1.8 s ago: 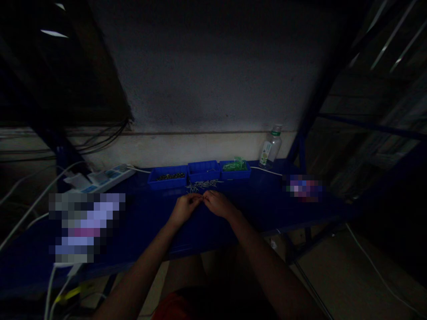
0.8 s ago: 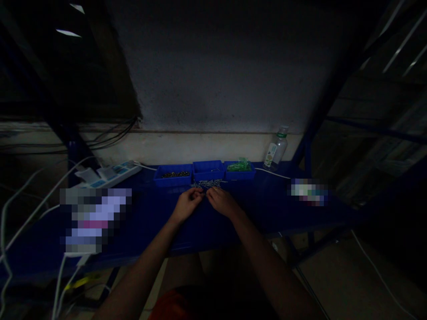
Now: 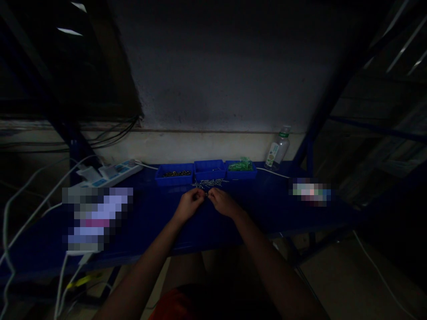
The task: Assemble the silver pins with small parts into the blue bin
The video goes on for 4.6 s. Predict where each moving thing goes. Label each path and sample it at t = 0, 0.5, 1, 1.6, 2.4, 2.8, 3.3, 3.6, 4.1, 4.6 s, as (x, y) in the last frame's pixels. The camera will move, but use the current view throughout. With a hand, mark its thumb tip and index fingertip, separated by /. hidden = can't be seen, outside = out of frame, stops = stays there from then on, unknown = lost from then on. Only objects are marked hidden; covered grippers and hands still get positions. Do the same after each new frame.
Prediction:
silver pin: (206, 195) (202, 187) hidden hidden hidden hidden hidden hidden hidden hidden
silver pin: hidden hidden (221, 184) (209, 192) (205, 194) hidden hidden hidden (195, 221) (195, 221)
left hand: (204, 197)/(206, 197) (199, 188)/(200, 185) (207, 194)/(209, 190) (205, 193)/(205, 191) (203, 197)/(204, 199) (204, 200)/(203, 200) (198, 187)/(198, 190) (198, 183)/(199, 187) (190, 183)/(192, 185) (187, 224)/(191, 221)
right hand: (211, 196)/(209, 198) (217, 190)/(216, 190) (223, 186)/(222, 187) (213, 193)/(211, 193) (211, 198)/(207, 195) (211, 197)/(207, 196) (205, 204)/(206, 201) (200, 201)/(201, 200) (211, 191)/(212, 193) (208, 197)/(208, 197)

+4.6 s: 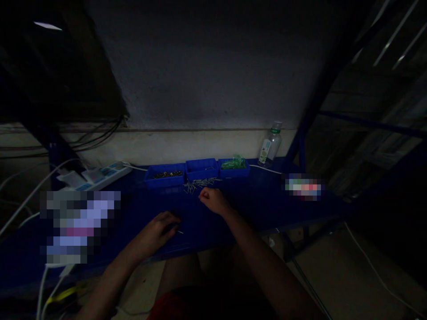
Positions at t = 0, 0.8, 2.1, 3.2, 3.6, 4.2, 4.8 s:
silver pin: (180, 232) (197, 197) (192, 199) hidden hidden hidden hidden
left hand: (178, 227)/(183, 224) (199, 197)/(199, 201) (196, 196)/(198, 196) (200, 191)/(200, 186) (198, 194)/(201, 190) (201, 196)/(204, 197) (201, 195)/(202, 198)
right hand: (200, 197)/(201, 198) (199, 200)/(198, 199) (200, 200)/(200, 199) (227, 183)/(229, 180) (230, 183)/(229, 183) (205, 192)/(202, 193) (202, 193)/(200, 192)

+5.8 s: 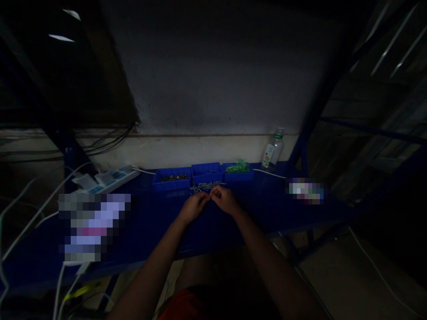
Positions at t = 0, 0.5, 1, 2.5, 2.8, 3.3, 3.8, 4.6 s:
silver pin: (209, 196) (198, 182) hidden hidden hidden hidden hidden hidden
silver pin: hidden hidden (225, 183) (206, 195) (207, 197) (208, 195) (201, 172) hidden
left hand: (209, 198)/(210, 200) (200, 183)/(199, 185) (205, 190)/(205, 185) (208, 199)/(209, 202) (206, 196)/(208, 197) (209, 200)/(209, 202) (203, 175)/(199, 177) (206, 195)/(207, 193)
right hand: (211, 194)/(210, 194) (226, 187)/(226, 184) (227, 185)/(226, 186) (209, 196)/(207, 194) (209, 200)/(210, 199) (208, 195)/(208, 193) (221, 187)/(223, 186) (210, 195)/(209, 196)

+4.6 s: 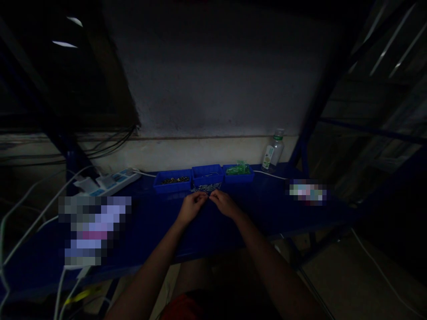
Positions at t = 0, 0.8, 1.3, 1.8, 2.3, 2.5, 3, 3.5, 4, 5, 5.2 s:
silver pin: (208, 196) (209, 196) (208, 198) (208, 198) (209, 198) (209, 196) (198, 172) hidden hidden hidden hidden
silver pin: hidden hidden hidden hidden hidden hidden hidden (218, 189) (207, 195) stops
left hand: (207, 197)/(208, 195) (209, 198)/(209, 198) (208, 198)/(209, 197) (210, 201)/(210, 203) (208, 197)/(209, 198) (208, 199)/(210, 201) (200, 175)/(196, 176) (203, 202)/(204, 201) (204, 200)/(208, 197) stops
right hand: (211, 197)/(210, 198) (212, 195)/(211, 197) (210, 201)/(209, 200) (209, 200)/(209, 197) (211, 202)/(211, 200) (211, 195)/(211, 194) (221, 192)/(221, 190) (218, 190)/(220, 190) (210, 196)/(209, 196) (209, 198)/(208, 198) (209, 199)/(208, 198)

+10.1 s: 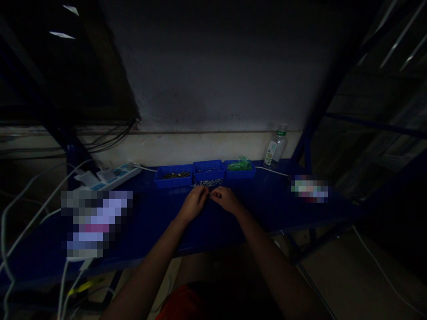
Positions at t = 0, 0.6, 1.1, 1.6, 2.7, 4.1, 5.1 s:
silver pin: (209, 193) (208, 184) (198, 173) hidden hidden hidden hidden
silver pin: hidden hidden hidden (215, 192) (207, 194) stops
left hand: (208, 193)/(209, 194) (205, 189)/(206, 191) (198, 176)/(196, 176) (192, 195)/(194, 195) (206, 197)/(207, 194) (207, 200)/(208, 200) (205, 197)/(207, 198)
right hand: (211, 197)/(211, 197) (214, 187)/(213, 186) (215, 192)/(213, 191) (215, 193)/(213, 193) (211, 195)/(210, 195) (211, 201)/(209, 201) (210, 200)/(209, 199)

